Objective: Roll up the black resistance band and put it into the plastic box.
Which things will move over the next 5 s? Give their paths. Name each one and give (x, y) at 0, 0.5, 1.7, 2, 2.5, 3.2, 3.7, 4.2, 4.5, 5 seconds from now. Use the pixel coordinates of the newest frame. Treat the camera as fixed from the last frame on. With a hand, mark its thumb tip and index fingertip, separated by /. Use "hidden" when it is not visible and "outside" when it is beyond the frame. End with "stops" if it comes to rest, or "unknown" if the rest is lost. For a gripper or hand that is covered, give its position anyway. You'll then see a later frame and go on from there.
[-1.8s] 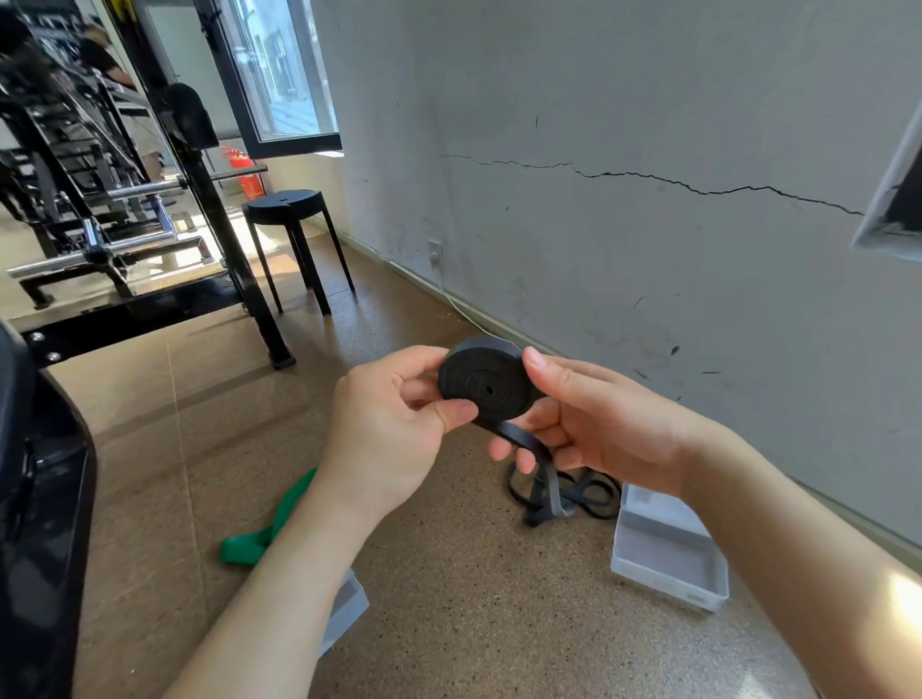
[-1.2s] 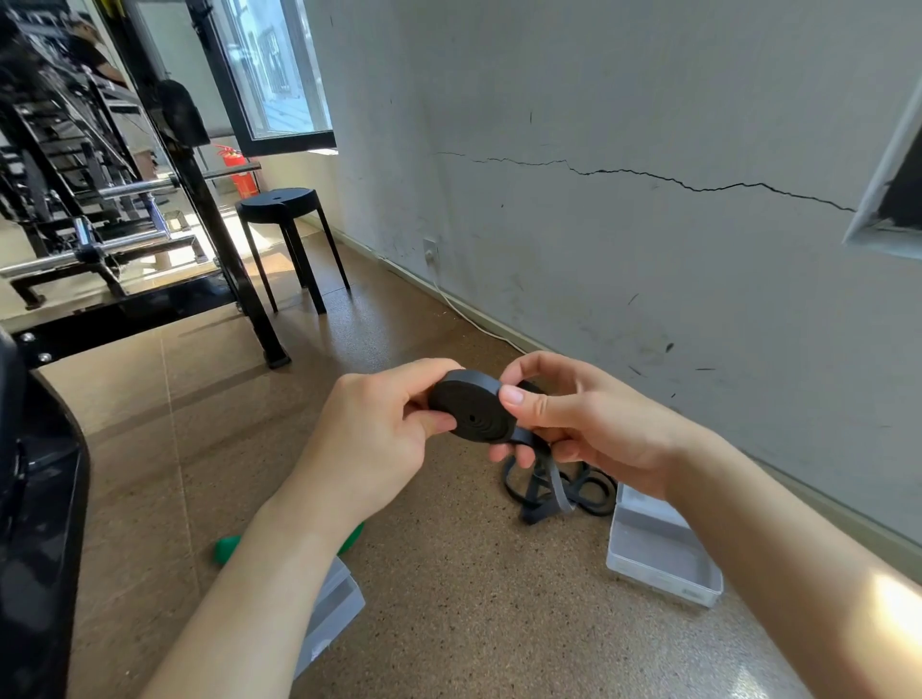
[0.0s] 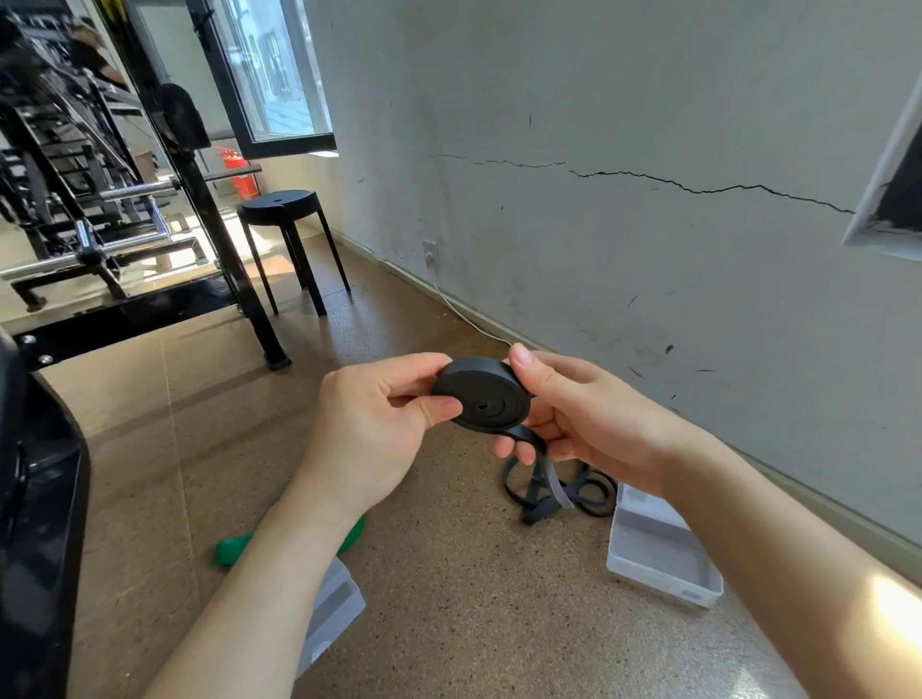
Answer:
black resistance band: (483, 398) (498, 369) (483, 420) (484, 417) (492, 419) (484, 410) (479, 428) (481, 413) (488, 422) (480, 425)
left hand: (454, 401)/(470, 358) (487, 407)/(481, 370) (466, 427)/(478, 365) (471, 427)/(467, 378) (462, 430)/(471, 372) (470, 428)/(467, 371) (465, 435)/(472, 344) (478, 451)/(481, 364) (473, 453)/(485, 391) (470, 451)/(473, 354)
right hand: (509, 348)/(479, 388) (539, 323)/(472, 379) (506, 380)/(489, 400) (508, 390)/(502, 387) (517, 367)/(466, 402) (512, 366)/(465, 399) (499, 390)/(492, 404) (510, 392)/(496, 394) (521, 367)/(481, 410) (510, 388)/(504, 398)

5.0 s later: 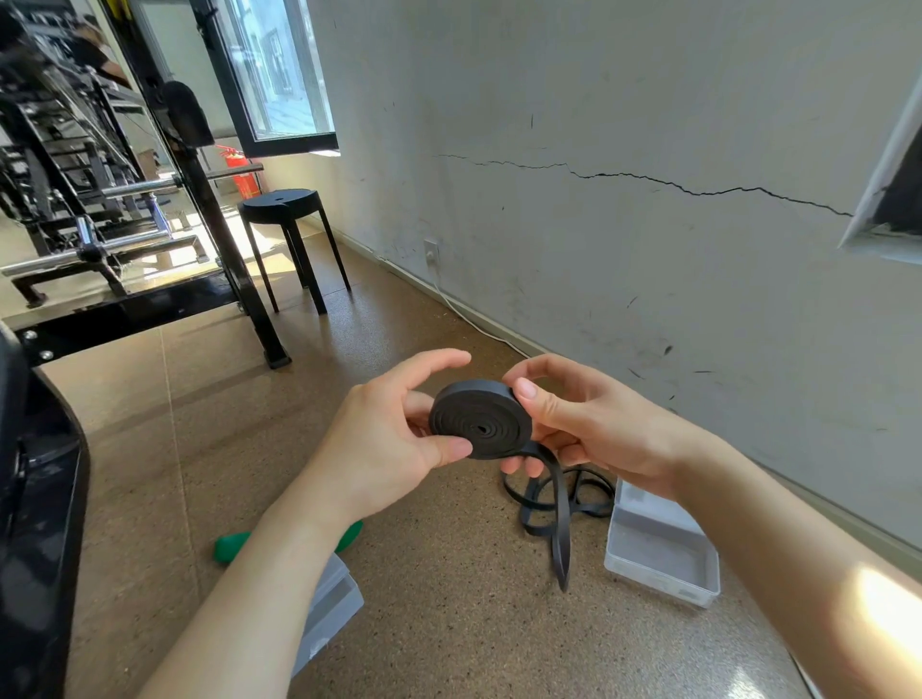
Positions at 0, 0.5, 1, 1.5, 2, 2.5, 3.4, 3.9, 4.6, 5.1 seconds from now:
black resistance band: (481, 421) (486, 381) (483, 409) (496, 371) (488, 399) (489, 370) (490, 402) (482, 383) (483, 379) (480, 408)
left hand: (470, 446)/(474, 351) (486, 423)/(478, 356) (467, 435)/(475, 352) (485, 404)/(470, 333) (461, 424)/(465, 346) (468, 394)/(446, 321) (460, 419)/(468, 341) (461, 414)/(460, 342) (482, 413)/(469, 343) (456, 427)/(477, 373)
right hand: (511, 384)/(505, 394) (529, 367)/(481, 371) (526, 357)/(480, 398) (546, 338)/(478, 367) (529, 348)/(473, 393) (531, 354)/(485, 364) (520, 353)/(481, 383) (522, 341)/(468, 381) (523, 343)/(458, 378) (508, 364)/(484, 388)

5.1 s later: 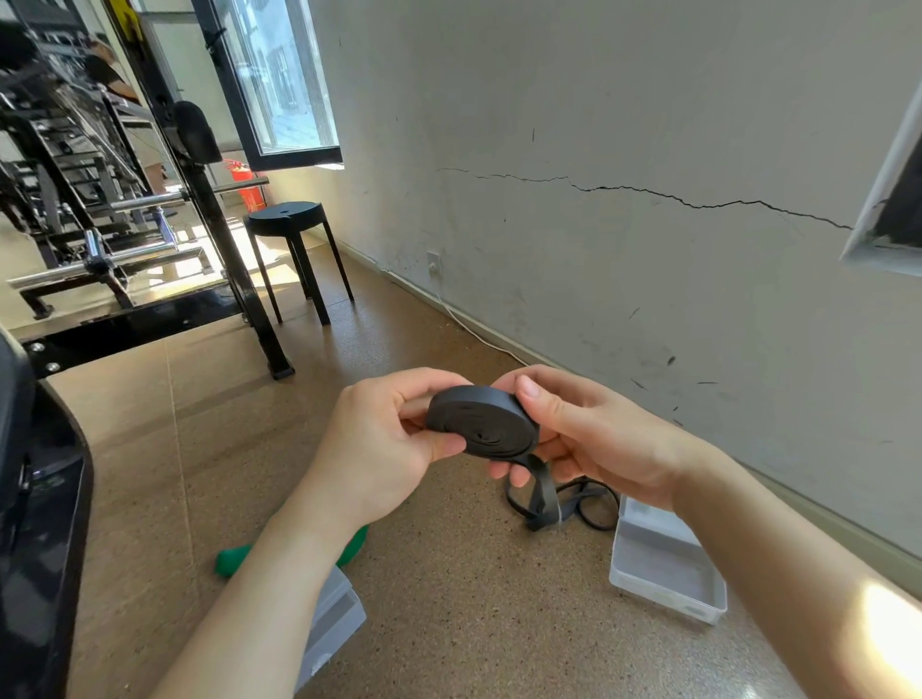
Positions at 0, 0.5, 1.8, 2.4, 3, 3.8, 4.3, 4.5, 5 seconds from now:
black resistance band: (483, 424) (517, 373) (505, 378) (404, 348) (436, 379) (454, 419) (481, 366) (477, 361) (485, 407)
left hand: (459, 443)/(479, 390) (500, 432)/(495, 373) (502, 424)/(494, 359) (397, 391)/(386, 334) (420, 422)/(425, 361) (428, 436)/(445, 363) (489, 404)/(476, 357) (478, 398)/(454, 342) (469, 431)/(466, 358)
right hand: (510, 381)/(486, 403) (567, 325)/(482, 374) (554, 333)/(481, 382) (528, 386)/(515, 381) (524, 341)/(459, 397) (488, 377)/(456, 410) (536, 334)/(451, 372) (530, 334)/(448, 364) (536, 358)/(481, 418)

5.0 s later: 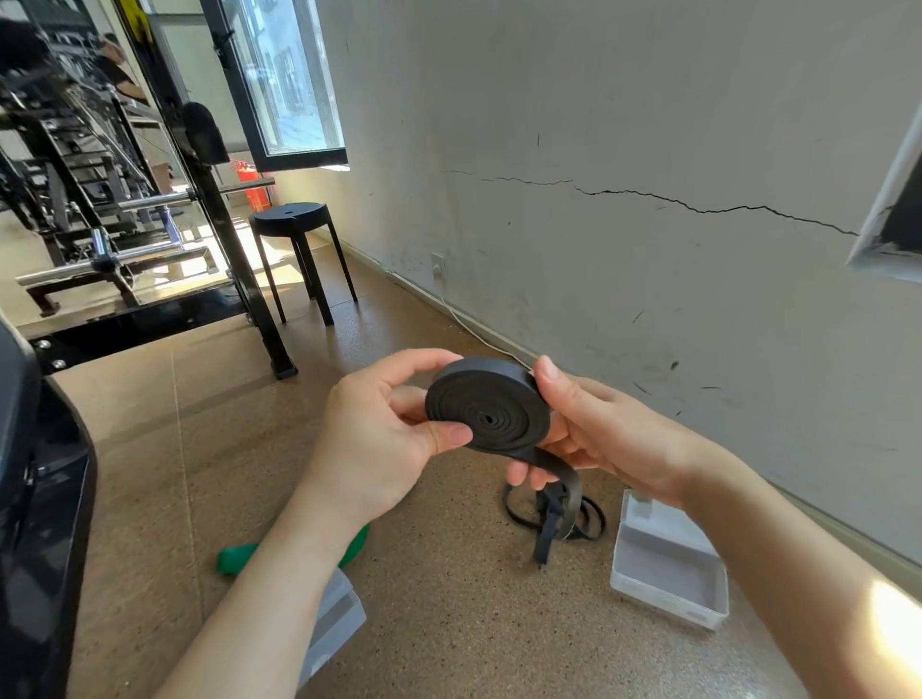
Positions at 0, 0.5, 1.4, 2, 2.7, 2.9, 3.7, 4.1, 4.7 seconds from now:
black resistance band: (488, 409) (501, 389) (481, 402) (478, 375) (487, 401) (488, 380) (483, 401) (479, 412) (490, 433)
left hand: (472, 433)/(471, 360) (483, 421)/(471, 344) (456, 430)/(454, 353) (474, 417)/(454, 358) (463, 421)/(452, 343) (493, 417)/(490, 372) (469, 436)/(477, 367) (466, 421)/(475, 388) (410, 405)/(457, 367)
right hand: (541, 362)/(484, 421) (535, 352)/(469, 394) (520, 365)/(461, 411) (547, 348)/(449, 409) (526, 361)/(476, 392) (542, 344)/(458, 394) (543, 350)/(461, 436) (515, 405)/(470, 414) (492, 508)/(483, 352)

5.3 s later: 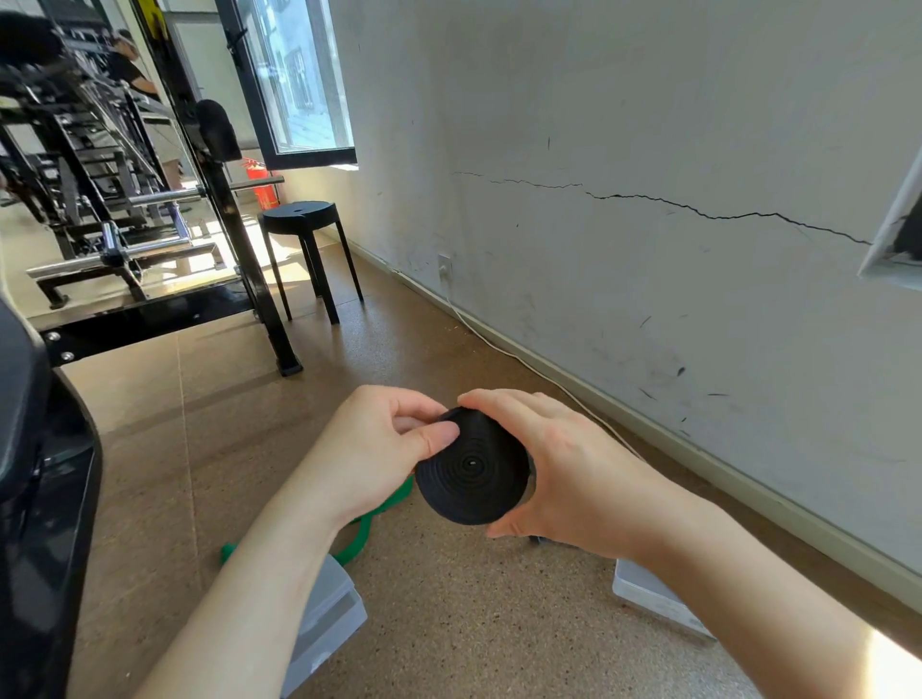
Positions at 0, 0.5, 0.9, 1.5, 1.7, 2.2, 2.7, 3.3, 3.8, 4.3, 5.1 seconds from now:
black resistance band: (473, 466) (462, 457) (465, 424) (496, 442) (495, 455) (484, 429) (494, 430) (499, 451) (495, 442) (479, 430) (498, 433)
left hand: (453, 426)/(465, 421) (450, 410)/(456, 410) (435, 390)/(449, 376) (482, 438)/(507, 409) (483, 436)/(498, 411) (459, 416)/(468, 384) (456, 424)/(465, 399) (476, 426)/(493, 417) (482, 436)/(489, 423) (452, 424)/(471, 405) (476, 424)/(500, 396)
right hand: (483, 537)/(452, 398) (492, 452)/(473, 424) (502, 426)/(501, 413) (520, 431)/(512, 426) (508, 432)/(496, 422) (517, 415)/(510, 393) (525, 407)/(511, 373) (495, 448)/(483, 400) (511, 436)/(508, 430) (510, 416)/(495, 389) (509, 432)/(508, 354)

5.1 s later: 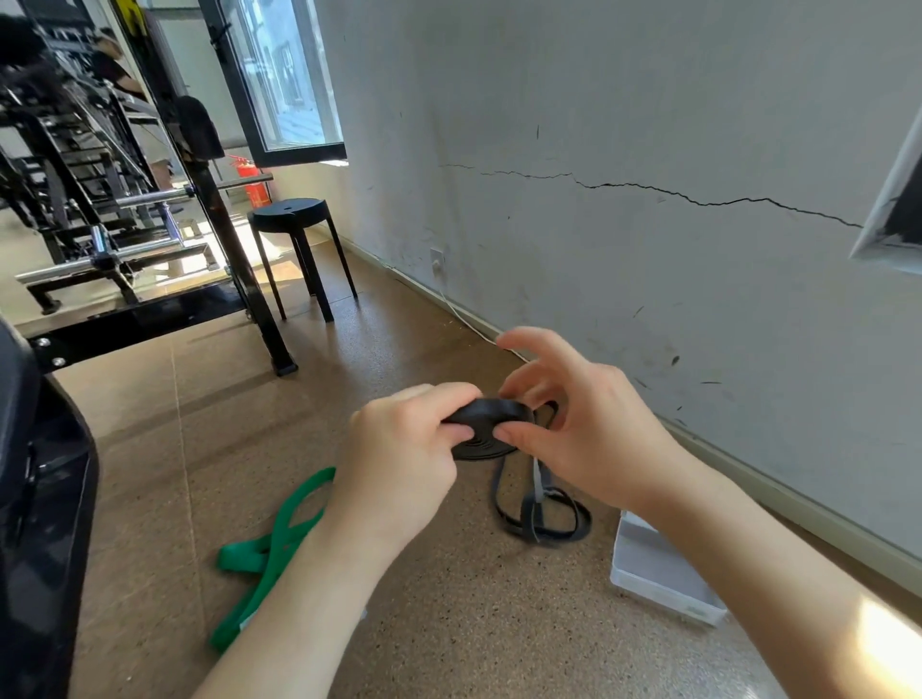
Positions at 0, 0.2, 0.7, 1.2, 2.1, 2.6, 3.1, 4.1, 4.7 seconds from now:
black resistance band: (484, 429) (465, 412) (464, 409) (489, 413) (481, 442) (511, 415) (524, 462) (634, 470) (714, 336)
left hand: (462, 420)/(485, 392) (445, 410)/(470, 380) (435, 407)/(443, 363) (464, 418)/(471, 382) (449, 422)/(461, 397) (478, 446)/(495, 367) (480, 459)/(510, 436) (555, 424)/(616, 432) (565, 517)/(564, 523)
right hand: (496, 428)/(492, 349) (504, 418)/(507, 385) (512, 385)/(496, 367) (518, 391)/(505, 365) (496, 429)/(495, 397) (532, 397)/(529, 392) (527, 462)/(508, 481) (669, 499)/(574, 481) (840, 314)/(676, 332)

